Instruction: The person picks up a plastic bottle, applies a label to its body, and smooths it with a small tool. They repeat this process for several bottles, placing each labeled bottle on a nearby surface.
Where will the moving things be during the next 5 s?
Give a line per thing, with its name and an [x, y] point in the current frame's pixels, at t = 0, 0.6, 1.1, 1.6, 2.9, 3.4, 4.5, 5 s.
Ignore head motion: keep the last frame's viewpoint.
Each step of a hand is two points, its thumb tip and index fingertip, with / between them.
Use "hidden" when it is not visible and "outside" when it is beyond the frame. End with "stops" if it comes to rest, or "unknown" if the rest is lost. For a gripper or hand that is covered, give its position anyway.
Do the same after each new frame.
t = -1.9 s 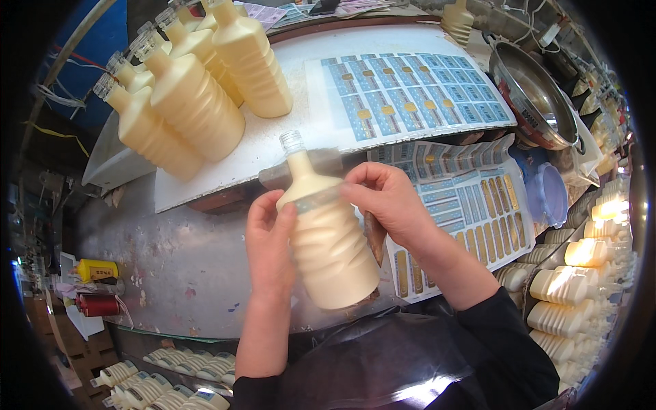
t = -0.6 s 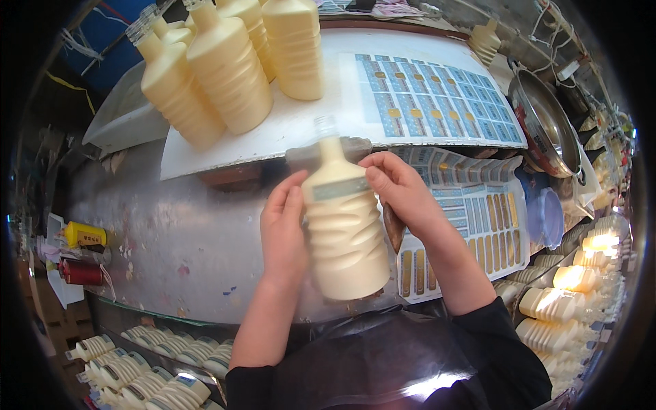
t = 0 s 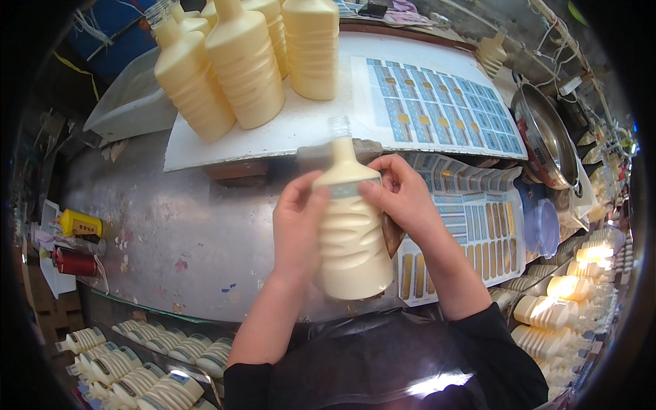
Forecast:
blue-grey label strip: [346, 190] [347, 189] [347, 190] [347, 189] [334, 208] [350, 210] [343, 189] [344, 189]
flat brown scraper: [393, 234] [394, 232] [391, 234] [400, 232] [404, 257] [413, 241] [394, 235] [393, 235]
left hand: [323, 188]/[321, 176] [321, 189]/[319, 176] [321, 190]/[317, 176] [324, 203]/[310, 178] [278, 199]/[314, 185] [302, 202]/[326, 179] [313, 186]/[313, 170] [311, 185]/[313, 171]
right hand: [360, 187]/[371, 172] [362, 186]/[372, 174] [359, 188]/[372, 173] [380, 178]/[364, 169] [382, 197]/[364, 176] [393, 190]/[373, 181] [370, 176]/[358, 170] [368, 177]/[356, 171]

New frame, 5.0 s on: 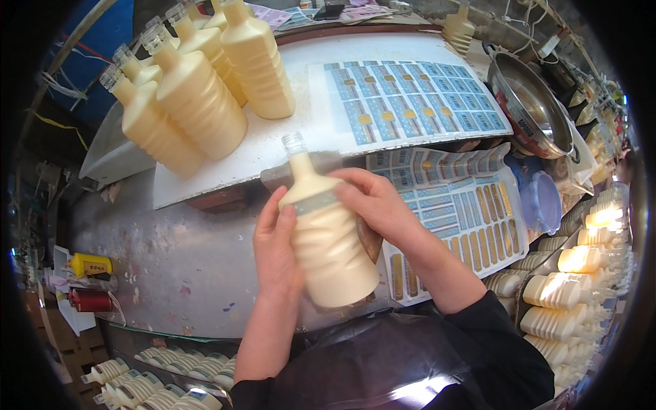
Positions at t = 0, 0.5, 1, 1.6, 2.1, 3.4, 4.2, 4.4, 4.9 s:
flat brown scraper: [371, 240] [372, 239] [372, 239] [292, 161] [329, 163] [336, 165] [360, 230] [366, 230] [366, 229]
left hand: [281, 204]/[285, 188] [283, 203]/[288, 190] [285, 201]/[290, 190] [286, 199]/[297, 190] [309, 221]/[295, 194] [306, 198]/[302, 192] [312, 200]/[287, 188] [307, 198]/[285, 188] [292, 192]/[288, 187]

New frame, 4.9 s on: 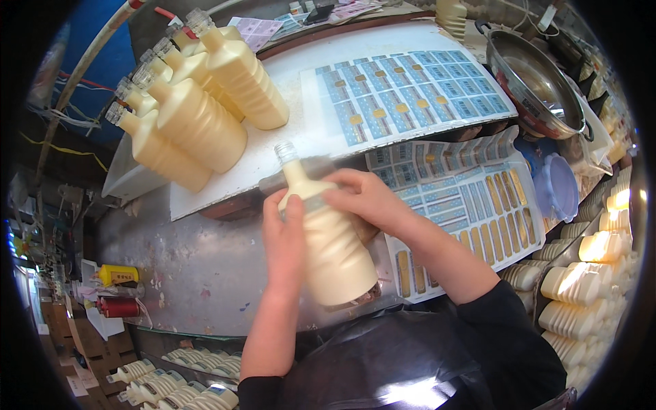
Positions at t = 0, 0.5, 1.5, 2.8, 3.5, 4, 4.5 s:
cream ribbed bottle: [326, 240] [326, 237] [325, 235] [327, 253] [327, 251] [327, 242] [329, 237]
blue-grey label strip: [312, 203] [311, 203] [308, 204] [319, 237] [319, 232] [314, 213] [315, 204]
flat brown scraper: [365, 229] [365, 225] [317, 162] [378, 258] [379, 258] [373, 230] [372, 229]
left hand: [291, 197]/[290, 192] [275, 200]/[291, 191] [342, 250]/[282, 214] [313, 236]/[284, 207] [302, 231]/[288, 203] [276, 211]/[290, 194] [279, 202]/[295, 191]
right hand: [324, 190]/[322, 192] [331, 182]/[323, 190] [323, 163]/[322, 131] [343, 204]/[328, 196] [336, 217]/[327, 204] [334, 187]/[338, 205] [335, 191]/[333, 206]

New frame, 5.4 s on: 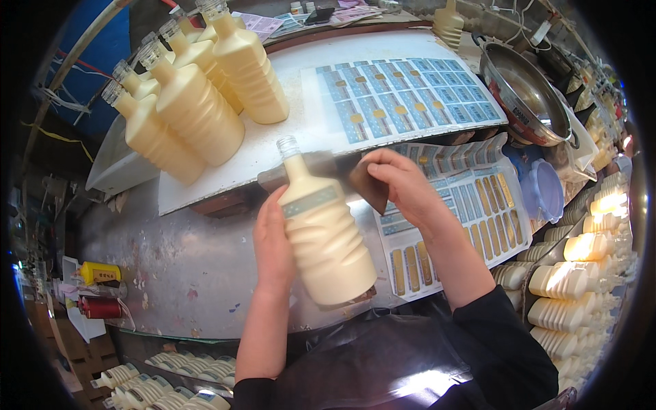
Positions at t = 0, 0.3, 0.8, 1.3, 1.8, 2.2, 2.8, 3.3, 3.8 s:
blue-grey label strip: [310, 201] [310, 201] [312, 201] [314, 201] [312, 206] [315, 206] [320, 202] stops
flat brown scraper: [369, 186] [365, 182] [320, 208] [356, 210] [363, 234] [362, 231] [362, 231] [365, 215] [359, 197]
left hand: [273, 203]/[286, 189] [323, 248]/[279, 210] [333, 254]/[285, 217] [321, 245]/[268, 209] [304, 215]/[297, 192] [302, 214]/[303, 193] [305, 208]/[315, 187] [304, 207]/[315, 187] [308, 203]/[322, 184]
right hand: [365, 166]/[354, 166] [369, 181]/[368, 163] [339, 232]/[324, 214] [350, 192]/[340, 190] [341, 198]/[340, 192] [339, 199]/[336, 193] [340, 198]/[336, 195] [358, 180]/[349, 182] [367, 185]/[361, 171]

